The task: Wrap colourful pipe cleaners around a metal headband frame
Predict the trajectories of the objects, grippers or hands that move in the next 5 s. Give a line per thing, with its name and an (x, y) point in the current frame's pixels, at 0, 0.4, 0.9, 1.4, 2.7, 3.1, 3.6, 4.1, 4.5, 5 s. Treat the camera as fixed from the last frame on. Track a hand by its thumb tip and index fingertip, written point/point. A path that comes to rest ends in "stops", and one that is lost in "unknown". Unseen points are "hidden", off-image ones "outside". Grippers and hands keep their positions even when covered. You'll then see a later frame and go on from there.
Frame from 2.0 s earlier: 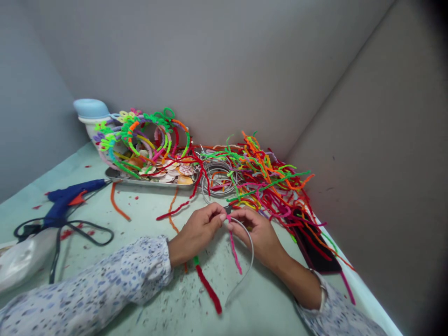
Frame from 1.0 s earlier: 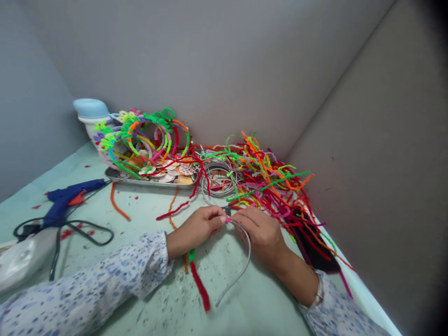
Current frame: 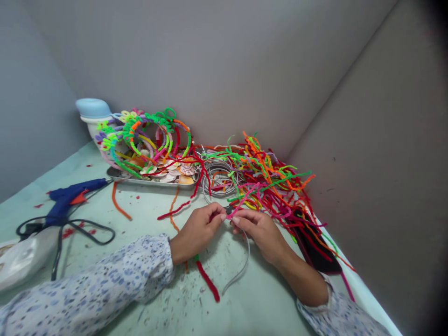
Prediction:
pink pipe cleaner: (238, 205) (239, 211) (235, 226) (240, 226) (227, 247) (224, 250) (222, 252) (223, 249) (224, 245) (228, 234)
right hand: (234, 218)/(230, 221) (233, 220)/(230, 222) (236, 225)/(228, 225) (235, 223)/(230, 223) (231, 222)/(231, 229) (229, 224)/(232, 231) (232, 227)/(230, 230) (233, 228)/(232, 230) (234, 226)/(233, 231) (233, 217)/(231, 211)

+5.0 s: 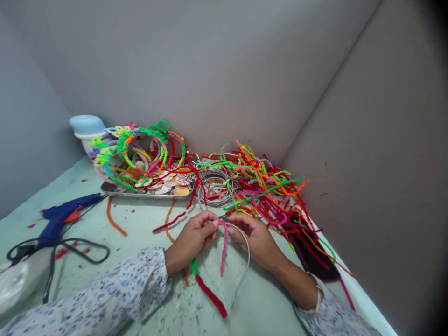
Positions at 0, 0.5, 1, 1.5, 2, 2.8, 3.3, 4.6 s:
metal headband partly wrapped in red and green: (227, 223) (229, 227) (227, 233) (224, 234) (226, 227) (225, 230) (224, 230) (226, 236)
pink pipe cleaner: (225, 245) (230, 249) (225, 232) (223, 234) (229, 222) (234, 224) (232, 225) (227, 255)
left hand: (221, 221)/(219, 226) (223, 224)/(222, 230) (225, 230)/(222, 236) (225, 230)/(221, 238) (222, 223)/(221, 230) (223, 225)/(220, 233) (223, 224)/(219, 232) (225, 231)/(222, 237)
right hand: (229, 228)/(227, 221) (227, 231)/(224, 228) (234, 236)/(230, 239) (236, 236)/(225, 235) (231, 223)/(228, 235) (230, 233)/(228, 234) (230, 234)/(227, 234) (227, 233)/(230, 243)

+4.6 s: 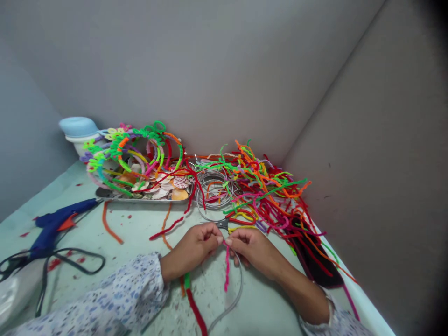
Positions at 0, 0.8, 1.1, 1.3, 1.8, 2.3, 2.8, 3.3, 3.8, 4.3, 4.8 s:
metal headband partly wrapped in red and green: (226, 243) (225, 241) (225, 240) (224, 241) (226, 232) (226, 234) (226, 236) (225, 241) (223, 231) stops
pink pipe cleaner: (227, 262) (223, 263) (224, 260) (225, 260) (227, 251) (227, 251) (225, 236) (224, 240) (225, 230) (230, 228) (230, 227)
left hand: (225, 237)/(222, 243) (225, 237)/(221, 243) (224, 236)/(221, 241) (225, 237)/(221, 243) (220, 227)/(216, 233) (221, 228)/(216, 235) (223, 231)/(217, 238) (223, 236)/(218, 241) (221, 227)/(215, 233) stops
right hand: (227, 239)/(231, 250) (228, 242)/(228, 248) (228, 243)/(227, 248) (228, 245)/(228, 251) (231, 234)/(226, 232) (225, 240)/(223, 234) (231, 240)/(223, 237) (234, 249)/(225, 246) (238, 226)/(235, 228) (229, 231)/(227, 244) (229, 234)/(226, 242)

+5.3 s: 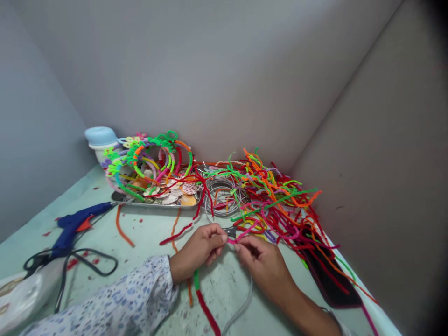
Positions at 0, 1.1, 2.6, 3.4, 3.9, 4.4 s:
pink pipe cleaner: (241, 236) (241, 243) (235, 261) (232, 265) (234, 262) (236, 256)
right hand: (238, 245)/(235, 248) (242, 249)/(234, 248) (235, 245)/(238, 258) (239, 250)/(236, 254) (239, 252)/(240, 258) (240, 251)/(239, 256)

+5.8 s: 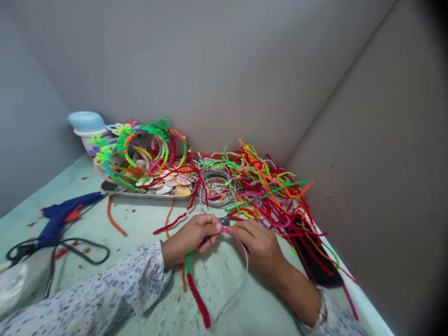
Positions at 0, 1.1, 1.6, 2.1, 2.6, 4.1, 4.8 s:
metal headband partly wrapped in red and green: (225, 231) (226, 227) (223, 220) (226, 213) (223, 224) (228, 234) (225, 232)
pink pipe cleaner: (225, 231) (230, 225) (233, 221) (235, 213) (232, 224) stops
left hand: (225, 226)/(220, 232) (224, 223)/(219, 229) (220, 214)/(221, 224) (219, 220)/(220, 218) (220, 214)/(223, 221) (229, 234)/(226, 241) (225, 229)/(224, 235)
right hand: (234, 236)/(226, 231) (232, 229)/(228, 233) (239, 224)/(238, 227) (247, 218)/(245, 220) (238, 226)/(235, 228) (233, 228)/(231, 235) (230, 234)/(227, 234)

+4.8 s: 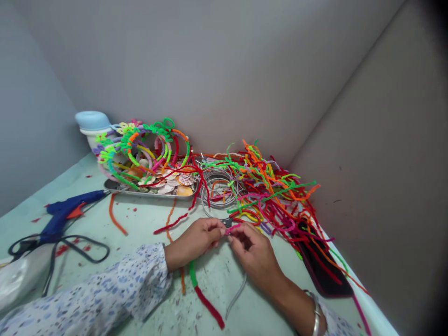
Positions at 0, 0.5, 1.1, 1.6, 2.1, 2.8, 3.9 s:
pink pipe cleaner: (232, 229) (229, 239) (226, 246) (225, 253) (229, 252) (228, 245) (227, 240)

